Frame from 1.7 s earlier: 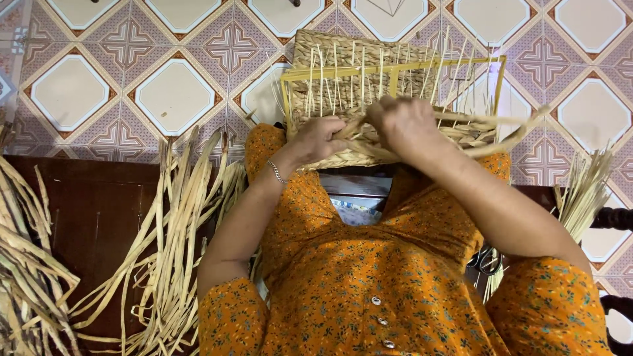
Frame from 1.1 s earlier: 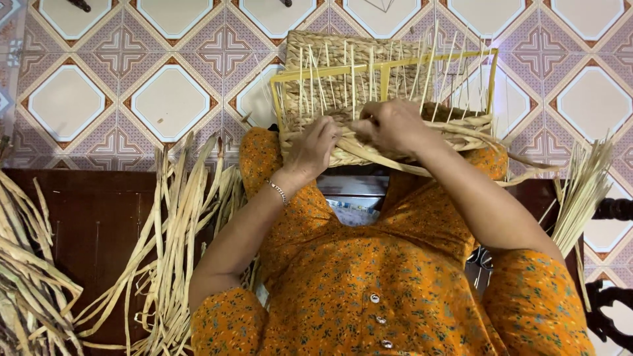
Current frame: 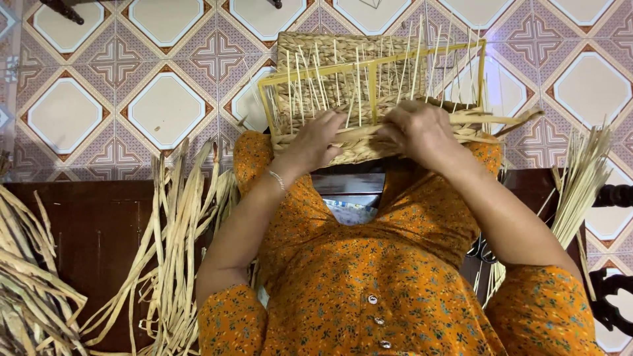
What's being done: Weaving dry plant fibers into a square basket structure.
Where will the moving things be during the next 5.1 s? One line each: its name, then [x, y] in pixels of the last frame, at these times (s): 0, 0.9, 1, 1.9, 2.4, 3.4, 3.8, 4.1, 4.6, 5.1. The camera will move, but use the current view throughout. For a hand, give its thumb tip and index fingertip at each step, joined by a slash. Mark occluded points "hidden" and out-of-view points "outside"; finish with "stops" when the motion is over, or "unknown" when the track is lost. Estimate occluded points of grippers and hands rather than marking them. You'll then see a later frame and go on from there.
left hand: [336, 148]/[347, 119] [348, 127]/[350, 122] [345, 135]/[354, 119] [344, 120]/[337, 120] [344, 120]/[349, 125] [356, 139]/[352, 130] [356, 127]/[349, 127] [356, 121]/[352, 89] [364, 142]/[372, 134] [353, 117]/[354, 112]
right hand: [379, 137]/[388, 131] [391, 114]/[387, 117] [388, 110]/[389, 117] [370, 135]/[380, 126] [384, 146]/[383, 136] [369, 131]/[384, 116] [374, 131]/[389, 127] [388, 151]/[400, 131] [431, 142]/[440, 135] [375, 107]/[371, 110]

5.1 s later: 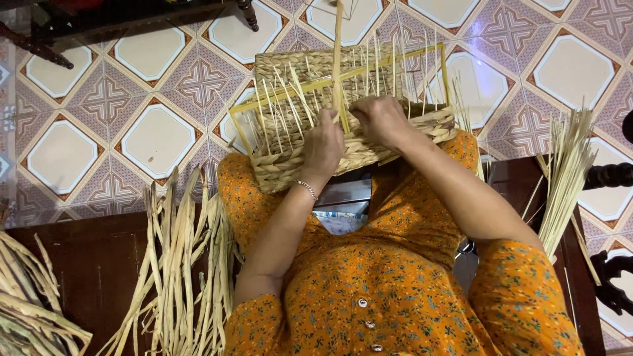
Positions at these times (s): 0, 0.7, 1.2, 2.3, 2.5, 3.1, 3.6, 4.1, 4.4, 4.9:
woven basket with yellow frame: [344, 119] [342, 120] [342, 116] [338, 114] [338, 116] [332, 120] [327, 118] [332, 120] stops
left hand: [335, 123]/[335, 117] [339, 132]/[343, 131] [354, 122]/[346, 141] [265, 136]/[265, 133] [252, 138]/[246, 146] [231, 130]/[230, 130] [256, 120]/[258, 116] [347, 126]/[344, 132] [344, 143]/[347, 145] [350, 139]/[350, 131]
right hand: [353, 110]/[351, 113] [372, 104]/[366, 102] [371, 118]/[368, 123] [436, 113]/[429, 119] [421, 116]/[412, 126] [486, 147]/[478, 151] [402, 167]/[406, 163] [364, 160]/[369, 153] [367, 130]/[372, 125] [372, 134]/[374, 132]

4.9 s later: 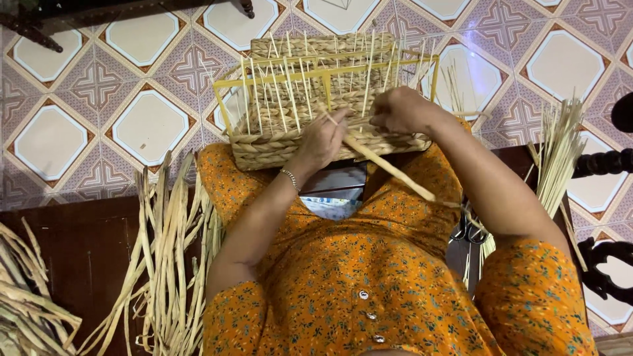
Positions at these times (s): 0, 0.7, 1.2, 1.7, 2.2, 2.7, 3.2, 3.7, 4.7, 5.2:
small bundle of dried flat fibers: [171, 259] [171, 259] [171, 259] [143, 295] [145, 298] [136, 302] [144, 277] stops
long dried fiber strand: hidden hidden hidden hidden hidden [223, 276] [219, 283] [225, 236] [478, 162] [478, 164]
left hand: [348, 128]/[347, 121] [346, 118]/[343, 97] [192, 157]/[189, 152] [209, 235]/[151, 219] [172, 264]/[135, 251] [174, 268]/[122, 262] [199, 226]/[201, 225] [321, 160]/[324, 159] [350, 129]/[348, 129] [357, 130]/[350, 127]
right hand: [370, 123]/[373, 121] [365, 128]/[376, 121] [370, 130]/[386, 127] [371, 128]/[385, 126] [376, 124]/[390, 123] [382, 119]/[392, 118] [375, 123]/[389, 122] [346, 164]/[342, 153] [382, 124]/[384, 121] [364, 131]/[374, 131]

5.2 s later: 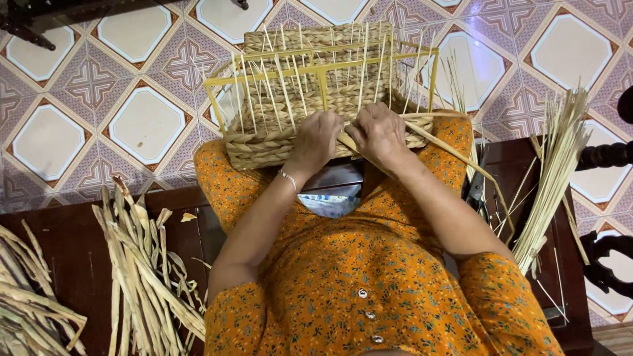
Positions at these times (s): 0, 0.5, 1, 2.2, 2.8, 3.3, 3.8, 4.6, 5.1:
long dried fiber strand: [463, 160] [460, 165] [463, 94] [449, 144] [468, 153] [464, 158] [461, 162] [477, 209] [426, 194]
left hand: [344, 126]/[337, 124] [343, 115]/[351, 99] [362, 148]/[352, 144] [341, 115]/[351, 116] [353, 134]/[354, 134] [372, 127]/[372, 116] [365, 129]/[359, 131] [366, 122]/[377, 115] [399, 141]/[377, 137]
right hand: [351, 127]/[361, 127] [378, 155]/[380, 148] [380, 114]/[389, 107] [392, 140]/[392, 137] [386, 127]/[380, 112] [393, 130]/[396, 129] [380, 121]/[395, 120] [419, 140]/[423, 136] [420, 113]/[426, 116]

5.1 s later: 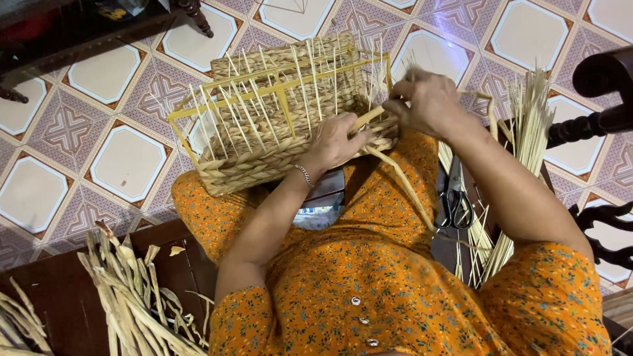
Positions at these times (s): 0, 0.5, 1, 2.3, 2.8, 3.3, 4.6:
long dried fiber strand: [408, 185] [409, 193] [415, 193] [493, 131] [481, 99] [470, 145] [429, 172]
left hand: [374, 138]/[352, 137] [350, 126]/[355, 114] [351, 122]/[348, 126] [380, 149]/[366, 140] [362, 126]/[359, 125] [362, 113]/[359, 106] [375, 119]/[371, 123]
right hand: [388, 107]/[394, 109] [395, 103]/[393, 113] [368, 127]/[383, 115] [390, 112]/[390, 104] [385, 118]/[386, 116] [377, 128]/[394, 124] [410, 104]/[412, 107]

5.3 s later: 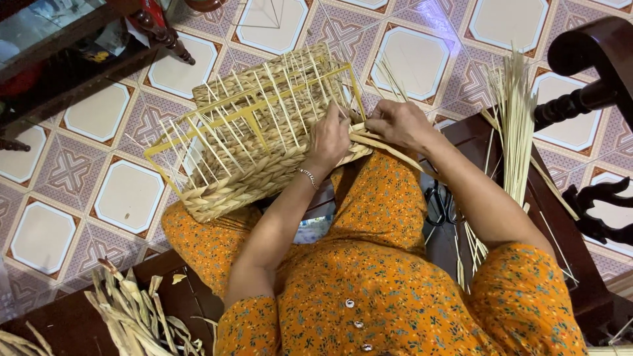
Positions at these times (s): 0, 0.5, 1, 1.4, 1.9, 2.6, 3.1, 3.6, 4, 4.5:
woven basket with yellow frame: [261, 140] [259, 137] [259, 138] [260, 138] [260, 137] [259, 142] [267, 138] [249, 118] [297, 96] [273, 122]
long dried fiber strand: [410, 163] [436, 132] [367, 45] [333, 32] [314, 35] [325, 47] [340, 74] [366, 4] [302, 181] [279, 217]
left hand: [344, 117]/[345, 113] [341, 124]/[357, 116] [352, 112]/[351, 105] [349, 113]/[353, 113] [348, 118]/[351, 109] [367, 113]/[358, 127] [356, 123]/[361, 130] [328, 56]/[324, 82] [243, 121]/[245, 129] [213, 157]/[214, 173]
right hand: [368, 130]/[381, 128] [383, 131]/[380, 123] [371, 97]/[376, 91] [358, 98]/[351, 89] [365, 96]/[359, 90] [362, 103]/[363, 101] [396, 92]/[397, 78] [408, 39]/[402, 43] [385, 90]/[392, 72] [351, 124]/[354, 124]

